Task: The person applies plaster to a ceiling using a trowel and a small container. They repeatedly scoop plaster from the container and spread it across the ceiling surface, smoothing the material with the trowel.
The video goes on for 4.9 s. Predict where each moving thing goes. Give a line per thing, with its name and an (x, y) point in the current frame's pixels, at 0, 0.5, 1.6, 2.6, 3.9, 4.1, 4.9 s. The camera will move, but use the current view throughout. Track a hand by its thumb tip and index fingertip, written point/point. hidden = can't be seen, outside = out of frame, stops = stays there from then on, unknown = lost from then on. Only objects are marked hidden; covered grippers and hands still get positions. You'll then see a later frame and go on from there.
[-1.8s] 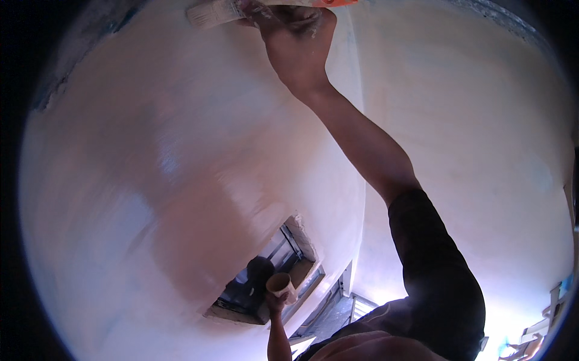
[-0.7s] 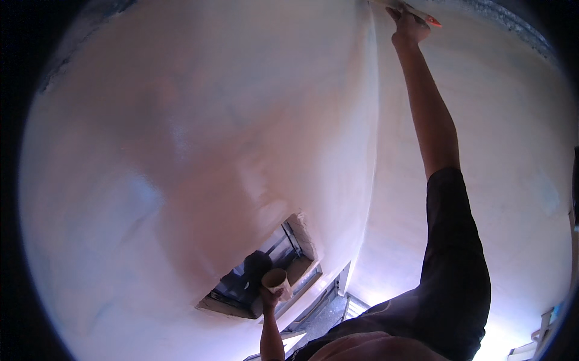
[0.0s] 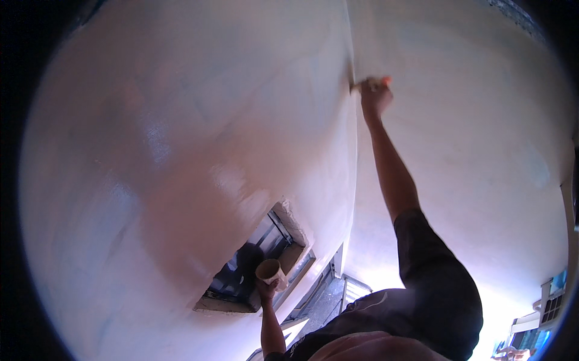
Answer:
paintbrush with orange-tipped handle: (370, 85) (386, 54) (379, 235) (381, 274) (344, 217) (322, 198) (312, 211)
small plastic cup: (271, 273) (272, 270) (271, 275) (270, 273) (263, 279) stops
left hand: (278, 280)/(263, 272) (276, 282)/(263, 274) (276, 281)/(261, 272) (281, 277)/(265, 269) (277, 285)/(261, 277) (274, 283)/(260, 276) (270, 285)/(252, 276)
right hand: (364, 78)/(369, 82) (365, 51)/(369, 58) (375, 230)/(377, 232) (381, 272)/(380, 270) (345, 216)/(347, 215) (325, 201)/(327, 198) (315, 210)/(319, 210)

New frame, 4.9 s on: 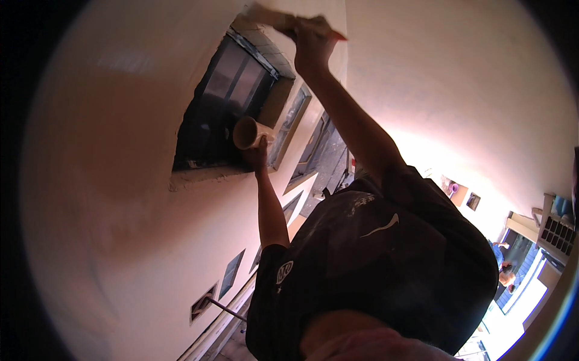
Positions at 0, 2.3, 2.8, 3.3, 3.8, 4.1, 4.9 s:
paintbrush with orange-tipped handle: (294, 24) (368, 48) (359, 30) (344, 7) outside (326, 88) (279, 94)
small plastic cup: (252, 134) (240, 129) (241, 128) (242, 126) (243, 125) (240, 126) (236, 127)
left hand: (264, 136)/(243, 133) (249, 126)/(235, 125) (250, 120)/(234, 118) (253, 123)/(237, 122) (254, 125)/(236, 125) (250, 125)/(231, 123) (248, 126)/(231, 124)
right hand: (297, 23)/(302, 23) (361, 52)/(363, 51) (347, 49)/(349, 48) (336, 62)/(338, 60) (328, 60)/(330, 57) (329, 84)/(326, 85) (273, 108)/(275, 98)

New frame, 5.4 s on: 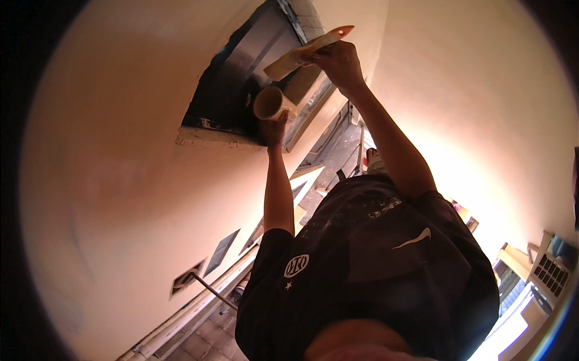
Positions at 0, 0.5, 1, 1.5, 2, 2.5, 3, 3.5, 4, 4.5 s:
paintbrush with orange-tipped handle: (306, 52) (262, 91) (264, 97) (283, 79) (284, 103) (286, 83) (303, 72) (302, 74) (306, 80) (303, 83)
left hand: (287, 113)/(270, 104) (294, 110)/(266, 99) (294, 110)/(272, 99) (295, 108)/(272, 98) (299, 110)/(276, 97) (296, 109)/(276, 99) (297, 108)/(277, 98) (295, 108)/(273, 99) stops
right hand: (303, 56)/(305, 52) (264, 94)/(267, 86) (265, 98)/(272, 90) (282, 77)/(285, 77) (296, 104)/(285, 99) (288, 81)/(286, 77) (301, 68)/(305, 66) (300, 75)/(306, 77) (301, 80)/(301, 81) (298, 83)/(296, 79)

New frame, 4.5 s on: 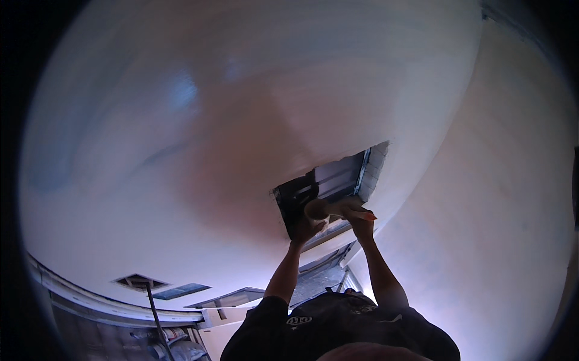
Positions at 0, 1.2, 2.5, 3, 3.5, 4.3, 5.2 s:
paintbrush with orange-tipped handle: (347, 211) (457, 78) (313, 72) (417, 55) (459, 58) (442, 24) (453, 7)
right hand: (345, 210)/(344, 206) (453, 71)/(453, 63) (287, 82)/(294, 60) (398, 62)/(400, 50) (456, 57)/(457, 47) (414, 17)/(417, 11) (446, 1)/outside

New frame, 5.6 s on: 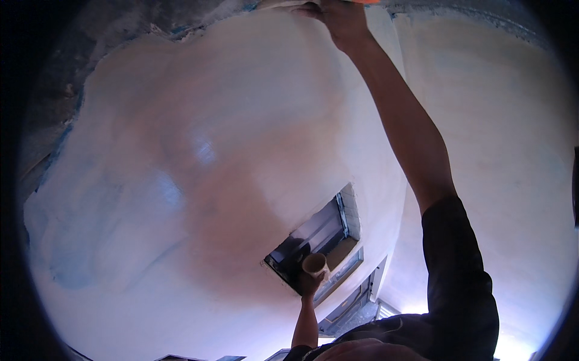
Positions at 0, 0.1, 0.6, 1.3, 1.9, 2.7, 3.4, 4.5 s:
paintbrush with orange-tipped handle: (312, 3) outside (291, 6) (363, 4) (347, 8) (310, 22) (132, 102) (309, 30)
right hand: outside outside outside outside outside (296, 17)/(289, 4) (114, 103)/(100, 91) (308, 22)/(301, 15)

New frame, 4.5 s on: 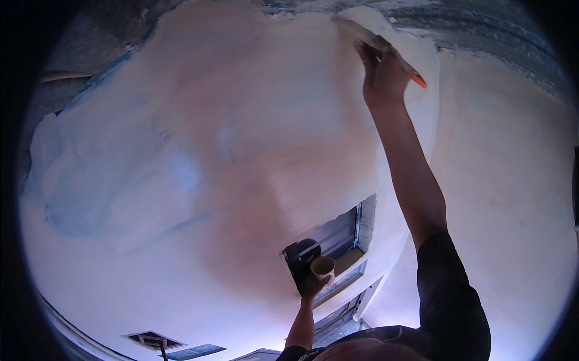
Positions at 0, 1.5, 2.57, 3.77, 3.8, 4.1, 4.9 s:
paintbrush with orange-tipped handle: (382, 48) (379, 43) (393, 55) (407, 242) (406, 242) (417, 241) (415, 246)
right hand: (384, 41)/(377, 33) (375, 34)/(371, 26) (369, 28)/(363, 19) (400, 248)/(406, 237) (400, 248)/(406, 237) (411, 247)/(418, 236) (411, 250)/(414, 242)

